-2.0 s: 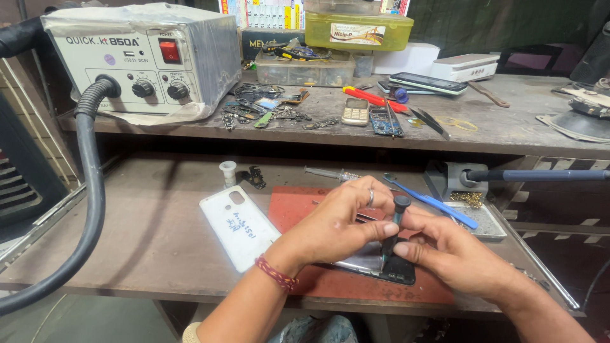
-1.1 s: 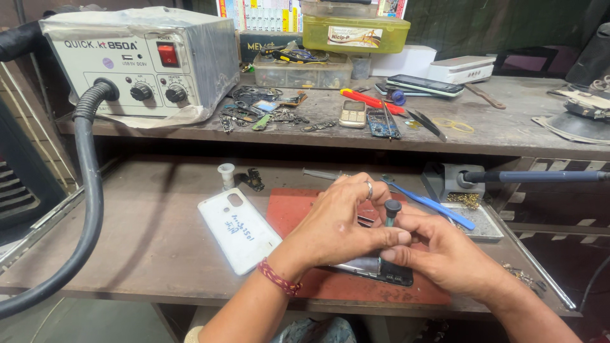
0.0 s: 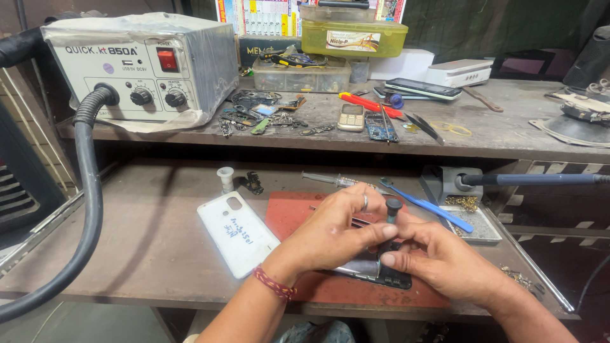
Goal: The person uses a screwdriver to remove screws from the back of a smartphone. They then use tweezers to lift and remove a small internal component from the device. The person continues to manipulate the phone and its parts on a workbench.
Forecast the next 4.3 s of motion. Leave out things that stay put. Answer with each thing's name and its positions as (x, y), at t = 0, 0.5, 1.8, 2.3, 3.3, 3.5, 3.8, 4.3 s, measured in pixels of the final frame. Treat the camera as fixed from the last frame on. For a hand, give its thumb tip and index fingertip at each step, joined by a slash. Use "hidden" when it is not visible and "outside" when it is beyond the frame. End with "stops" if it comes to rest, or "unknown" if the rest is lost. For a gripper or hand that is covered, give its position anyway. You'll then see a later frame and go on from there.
black and teal precision screwdriver: (388, 235) (389, 234) (406, 223) (371, 187) (368, 194) (374, 203) (393, 217) (400, 237)
left hand: (398, 232)/(381, 224) (395, 233)/(383, 223) (362, 259)/(366, 255) (286, 208)/(284, 203) (298, 206)/(307, 198) (315, 245)/(323, 225) (331, 266)/(343, 225) (341, 274)/(352, 232)
right hand: (384, 261)/(380, 252) (382, 258)/(378, 252) (398, 239)/(388, 238) (361, 203)/(358, 187) (357, 205)/(357, 193) (366, 214)/(368, 208) (399, 233)/(394, 216) (405, 245)/(407, 230)

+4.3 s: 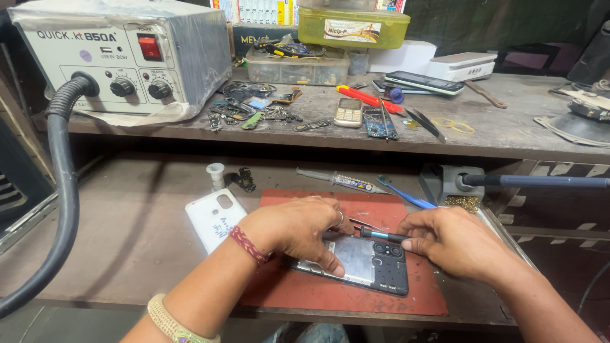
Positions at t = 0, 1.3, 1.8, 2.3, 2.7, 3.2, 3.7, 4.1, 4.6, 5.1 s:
black and teal precision screwdriver: (397, 238) (410, 218) (422, 196) (419, 197) (418, 207) (420, 228) (420, 236) (423, 241) (427, 247) (439, 245)
black smartphone with open back: (350, 261) (345, 258) (344, 259) (349, 263) (353, 266) (357, 274) stops
left hand: (335, 278)/(347, 232) (353, 278)/(354, 235) (364, 243)/(380, 230) (367, 246)/(386, 232) (372, 243)/(388, 242) (376, 263)/(392, 254) (396, 249)/(406, 233) (414, 226)/(432, 206) (443, 237)/(440, 224) (467, 240)/(467, 234)
right hand: (403, 247)/(404, 231) (413, 228)/(412, 216) (423, 208)/(422, 199) (421, 211)/(419, 202) (420, 224)/(415, 210) (421, 243)/(417, 230) (423, 253)/(411, 234) (424, 256)/(413, 241) (429, 267)/(419, 245) (430, 260)/(420, 247)

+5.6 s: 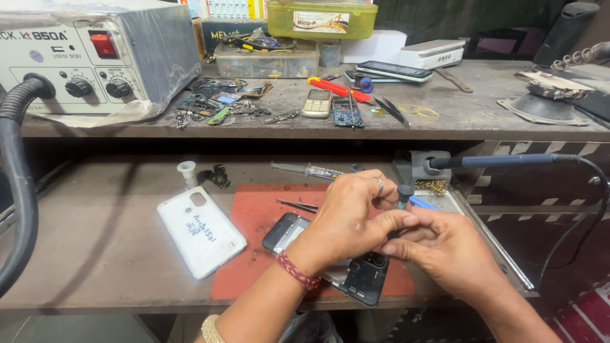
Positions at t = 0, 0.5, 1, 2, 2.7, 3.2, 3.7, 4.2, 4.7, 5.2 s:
left hand: (412, 219)/(387, 208) (416, 211)/(422, 209) (415, 229)/(387, 210) (407, 227)/(387, 208) (404, 223)/(399, 219) (423, 236)/(386, 213) (404, 231)/(392, 218) (409, 209)/(404, 200) (415, 235)/(385, 210) (402, 217)/(406, 210)
right hand: (390, 249)/(386, 233) (396, 244)/(386, 225) (397, 240)/(386, 228) (393, 247)/(381, 233) (390, 244)/(374, 237) (390, 247)/(390, 246) (398, 244)/(381, 236) (391, 244)/(378, 234) (386, 245)/(389, 231) (394, 240)/(384, 232)

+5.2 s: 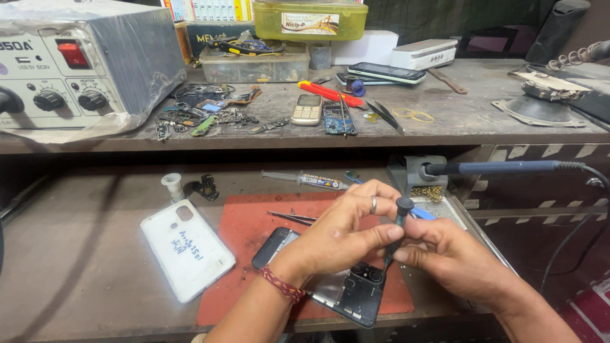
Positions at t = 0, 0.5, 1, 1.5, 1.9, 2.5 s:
left hand: (400, 232)/(405, 224) (412, 251)/(367, 226) (404, 244)/(387, 227) (400, 222)/(390, 205) (395, 217)/(406, 211) (395, 218)/(409, 217)
right hand: (393, 253)/(382, 244) (379, 262)/(381, 258) (391, 255)/(379, 241) (395, 255)/(379, 241) (392, 254)/(376, 243) (395, 256)/(378, 246)

